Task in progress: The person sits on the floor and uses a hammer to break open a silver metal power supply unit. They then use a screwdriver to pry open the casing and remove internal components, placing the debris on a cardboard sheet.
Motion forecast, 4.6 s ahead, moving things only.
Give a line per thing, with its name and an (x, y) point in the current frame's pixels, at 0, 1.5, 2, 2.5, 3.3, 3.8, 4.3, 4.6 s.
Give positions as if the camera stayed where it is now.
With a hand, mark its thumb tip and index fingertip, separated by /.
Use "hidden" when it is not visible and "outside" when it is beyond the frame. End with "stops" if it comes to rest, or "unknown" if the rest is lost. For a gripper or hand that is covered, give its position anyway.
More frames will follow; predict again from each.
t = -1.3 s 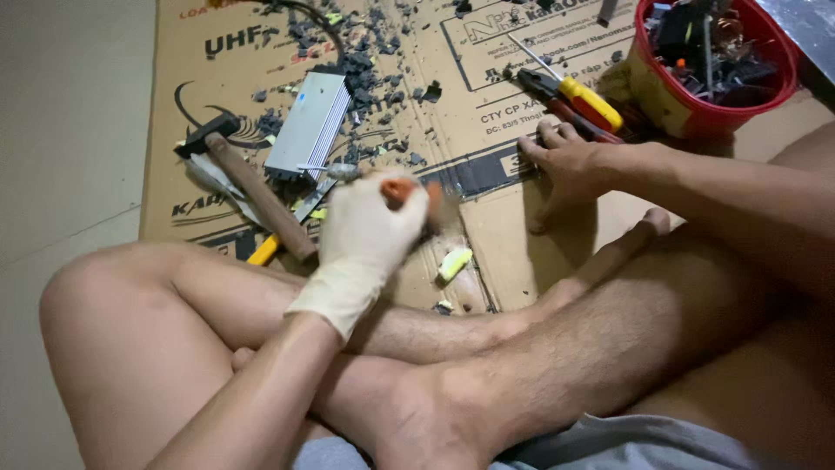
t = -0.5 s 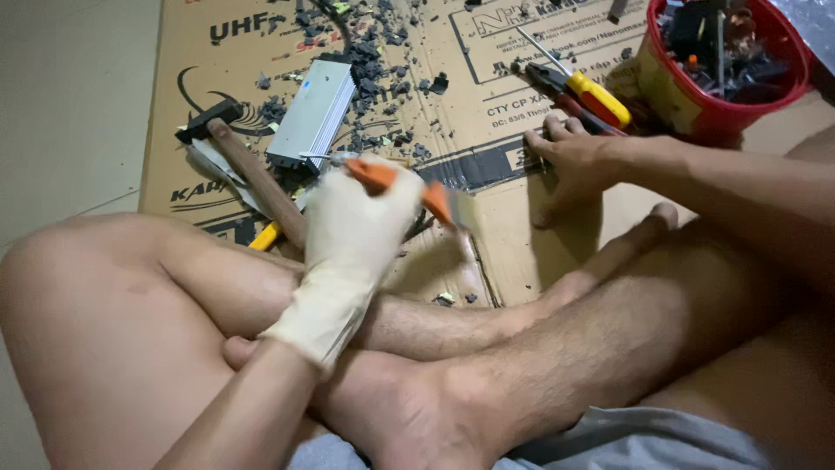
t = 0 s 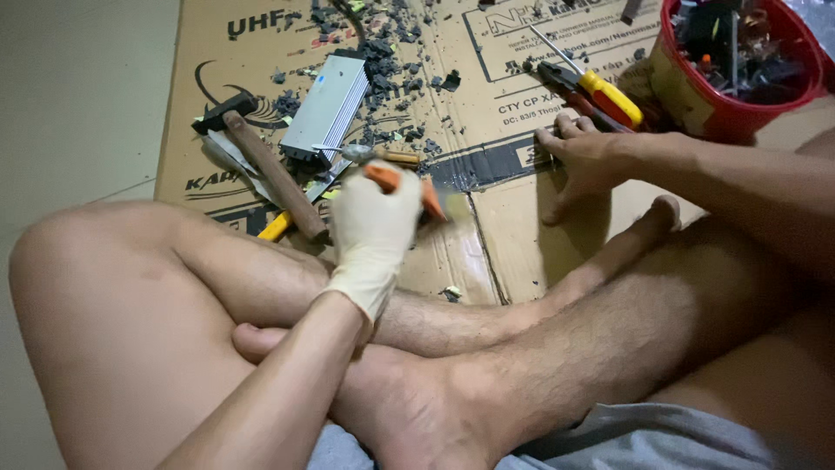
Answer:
orange-handled paintbrush: (417, 191) (368, 137) (347, 120) (371, 120) (425, 116) (395, 18) (420, 24) (343, 85)
yellow-handled screwdriver: (596, 86) (596, 86) (596, 86) (596, 86) (596, 86) (596, 86) (608, 43) (611, 57)
red and black pliers: (577, 97) (577, 97) (577, 97) (577, 97) (577, 97) (577, 97) (587, 34) (585, 58)
left hand: (401, 173)/(407, 190) (378, 137)/(379, 133) (347, 124)/(346, 116) (408, 160)/(405, 160) (424, 122)/(439, 118) (408, 21)/(405, 27) (430, 17)/(429, 27) (314, 71)/(316, 90)
right hand: (544, 230)/(540, 129) (541, 232)/(543, 132) (543, 228)/(543, 131) (543, 229)/(543, 129) (546, 223)/(545, 128) (543, 215)/(551, 117) (564, 89)/(563, 83) (488, 92)/(496, 99)

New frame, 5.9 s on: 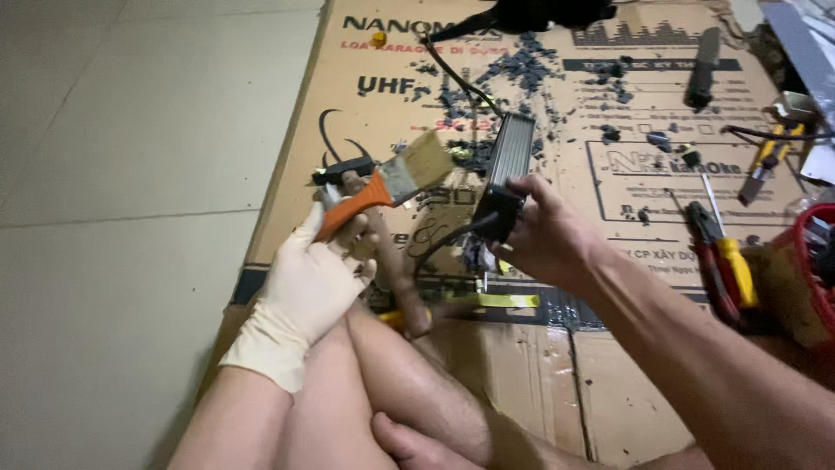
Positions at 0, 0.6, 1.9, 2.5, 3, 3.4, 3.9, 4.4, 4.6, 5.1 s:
orange-handled paintbrush: (381, 188) (406, 210) (423, 227) (424, 227) (426, 227) (425, 228) (426, 227) (430, 228) (428, 229) (435, 230)
silver metal power supply unit: (506, 170) (607, 272) (602, 307) (610, 309) (608, 316) (596, 333) (591, 338) (587, 323) (593, 311) (594, 311)
left hand: (319, 206)/(349, 211) (343, 211)/(367, 220) (379, 233)/(386, 225) (379, 229)/(384, 225) (382, 230)/(390, 223) (384, 232)/(391, 224) (383, 231)/(388, 224) (385, 230)/(393, 225) (386, 231)/(392, 226) (392, 230)/(399, 225)
right hand: (508, 180)/(499, 207) (637, 319)/(647, 276) (596, 285)/(601, 267) (607, 303)/(604, 283) (609, 353)/(623, 295) (603, 363)/(617, 329) (596, 381)/(587, 334) (617, 370)/(650, 320) (639, 365)/(659, 310) (660, 322)/(666, 341)

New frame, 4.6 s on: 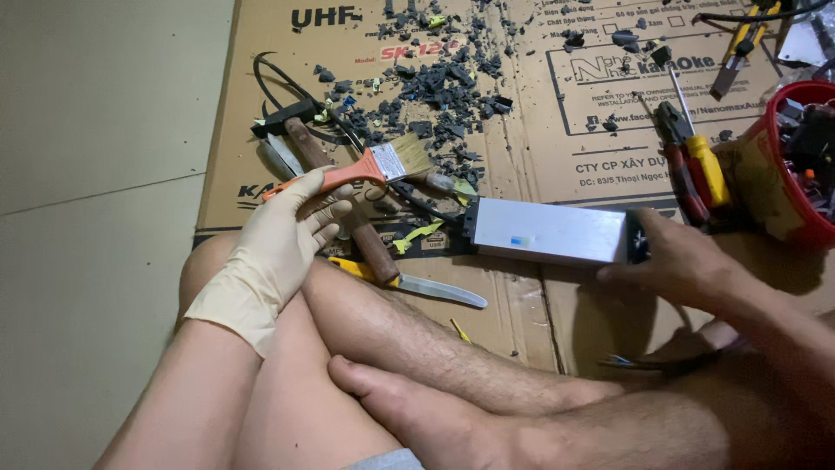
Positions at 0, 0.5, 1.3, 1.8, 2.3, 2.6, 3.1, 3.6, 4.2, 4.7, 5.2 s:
orange-handled paintbrush: (365, 166) (398, 160) (395, 155) (390, 168) (386, 178) (382, 175) (391, 183) (390, 189) (402, 227) (431, 256) (431, 256)
silver metal power supply unit: (551, 231) (549, 232) (542, 232) (524, 240) (518, 250) (519, 249) (528, 244) (522, 269) (548, 225) (551, 222) (564, 215)
wooden-handled hammer: (338, 196) (338, 196) (338, 196) (338, 196) (338, 196) (338, 196) (338, 196) (338, 196) (338, 196) (334, 179) (330, 173)
left hand: (316, 173)/(326, 167) (323, 171)/(333, 165) (323, 173)/(333, 170) (323, 174)/(332, 168) (328, 176)/(338, 170) (331, 182)/(332, 174) (338, 188)/(339, 178) (337, 186)/(339, 176) (355, 234)/(390, 212) (369, 224)/(342, 215) (359, 187)/(352, 197)
right hand: (602, 280)/(622, 222) (622, 233)/(631, 253) (620, 246)/(636, 236) (610, 261)/(624, 248) (576, 266)/(612, 260) (569, 286)/(583, 233) (601, 276)/(613, 233) (559, 305)/(559, 234) (590, 264)/(606, 206) (592, 261)/(606, 204) (594, 246)/(610, 183)

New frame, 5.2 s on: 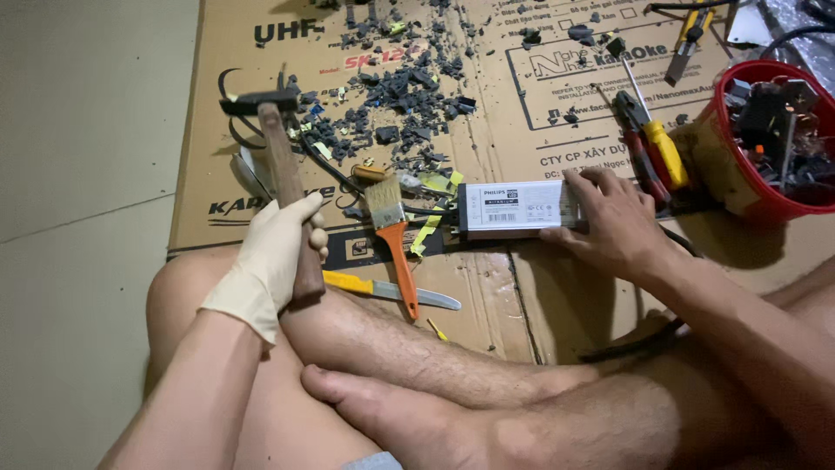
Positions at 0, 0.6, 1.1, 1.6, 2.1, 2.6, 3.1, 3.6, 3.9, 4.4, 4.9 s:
orange-handled paintbrush: (394, 238) (394, 238) (394, 238) (394, 238) (394, 238) (394, 238) (394, 238) (397, 285) (415, 273) (427, 269) (427, 269)
silver metal power supply unit: (527, 208) (527, 224) (560, 190) (563, 188) (556, 209) (539, 233) (539, 234) (534, 227) (535, 229) (535, 252) (529, 253)
wooden-handled hammer: (286, 183) (324, 174) (473, 183) (453, 137) (443, 180) (403, 176) (375, 151) (353, 166) stops
screwdriver with clear and amber handle: (403, 180) (403, 180) (403, 180) (403, 180) (403, 180) (403, 180) (403, 180) (403, 180) (403, 180) (425, 201) (459, 232)
left hand: (320, 195)/(315, 205) (346, 222)/(339, 246) (456, 259)/(430, 256) (455, 234)/(411, 210) (441, 272)/(419, 273) (410, 242)/(389, 252) (353, 178)/(344, 162) (380, 281)/(391, 269) (399, 259)/(385, 266) (418, 192)/(413, 189) (462, 231)/(462, 230)
right hand: (558, 235)/(568, 173) (541, 251)/(584, 220) (567, 221)/(606, 188) (568, 222)/(609, 191) (564, 225)/(603, 217) (556, 274)/(572, 214) (546, 274)/(565, 209) (548, 266)/(566, 204) (549, 266)/(564, 204) (548, 290)/(563, 235) (521, 285)/(549, 231)

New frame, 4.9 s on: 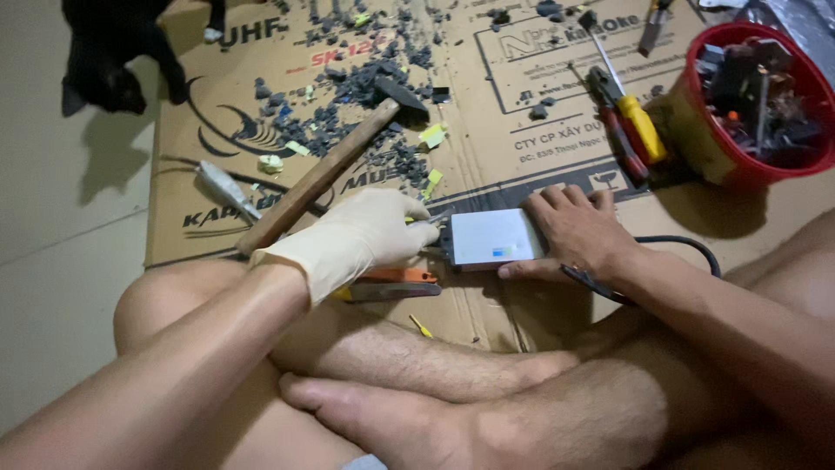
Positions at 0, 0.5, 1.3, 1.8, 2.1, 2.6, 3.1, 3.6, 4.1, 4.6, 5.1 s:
silver metal power supply unit: (506, 239) (512, 236) (515, 232) (512, 233) (519, 233) (512, 230) (513, 228) (518, 232) (527, 165) stops
screwdriver with clear and amber handle: (420, 225) hidden hidden hidden (485, 184) (477, 194) (468, 205) (440, 218) (409, 233) (428, 253) (433, 269)
black plastic end cap: hidden hidden hidden hidden hidden hidden (443, 232) (447, 236) (447, 128) (449, 127) (444, 131)
left hand: (431, 222)/(434, 221) (436, 218)/(426, 217) (469, 203)/(460, 175) (459, 204)/(451, 202) (421, 201)/(426, 205) (456, 224)/(446, 224) (434, 230)/(434, 228) (436, 249)/(436, 256) (410, 195)/(426, 205) (426, 198)/(437, 217) (432, 219)/(444, 230)
right hand: (499, 272)/(526, 214) (499, 273)/(526, 214) (497, 268)/(530, 215) (496, 269)/(530, 214) (502, 273)/(535, 216) (499, 274)/(534, 215) (497, 269)/(532, 211) (495, 270)/(529, 212) (526, 201)/(564, 160) stops

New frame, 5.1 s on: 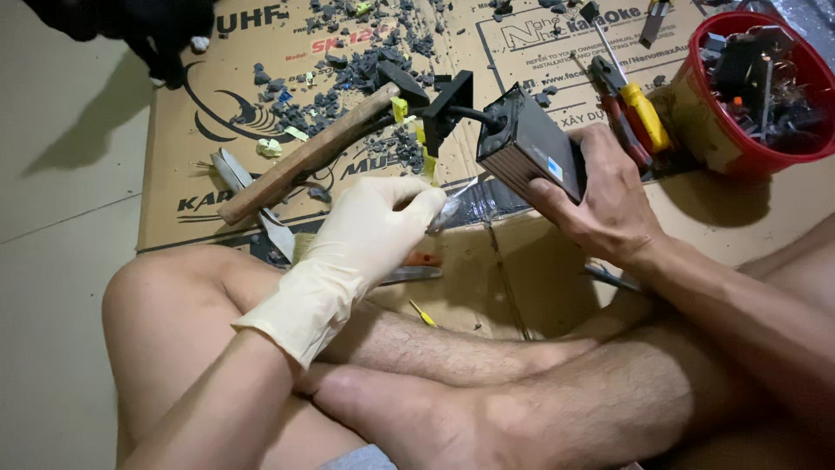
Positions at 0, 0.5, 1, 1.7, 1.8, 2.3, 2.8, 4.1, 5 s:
silver metal power supply unit: (532, 148) (525, 178) (552, 193) (631, 198) stops
screwdriver with clear and amber handle: (444, 210) (383, 205) (402, 177) (443, 180) (459, 178) (267, 151) (78, 161) (368, 208) (399, 225)
black plastic end cap: (446, 110) (445, 156) (432, 180) (455, 153) (469, 149) (307, 133) (137, 159) (457, 222) (554, 193)
left hand: (434, 196)/(446, 208) (417, 218)/(403, 233) (435, 173)/(416, 204) (450, 187)/(441, 208) (454, 187)/(449, 207) (304, 148)/(290, 178) (122, 157)/(102, 191) (403, 210)/(410, 241) (421, 231)/(423, 251)
right hand: (532, 184)/(568, 145) (520, 216)/(558, 155) (561, 238)/(572, 163) (496, 212)/(490, 143) (469, 187)/(471, 193) (467, 187)/(478, 206) (469, 188)/(490, 211) (469, 206)/(478, 237) (529, 200)/(529, 184)

